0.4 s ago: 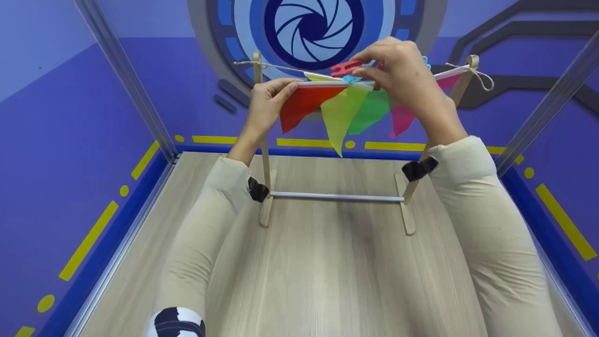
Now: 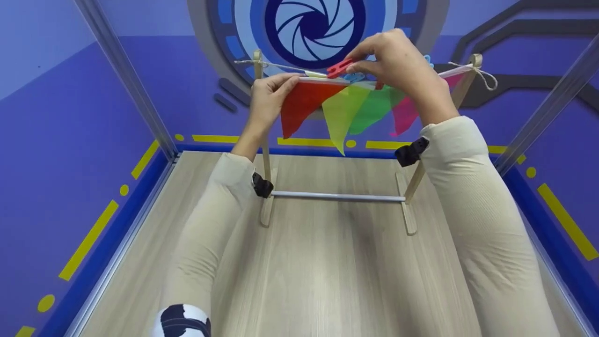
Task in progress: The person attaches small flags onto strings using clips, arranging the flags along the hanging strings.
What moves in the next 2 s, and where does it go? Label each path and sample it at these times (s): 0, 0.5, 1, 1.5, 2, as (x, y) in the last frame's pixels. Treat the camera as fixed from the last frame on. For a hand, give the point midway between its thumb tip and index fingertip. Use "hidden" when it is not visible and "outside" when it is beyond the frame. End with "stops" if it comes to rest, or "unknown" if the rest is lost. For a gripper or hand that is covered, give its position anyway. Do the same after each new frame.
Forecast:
red clothespin: (341, 68) (337, 67) (328, 68) (320, 69) (321, 68)
right hand: (349, 71) (346, 70) (334, 72) (326, 74) (325, 74)

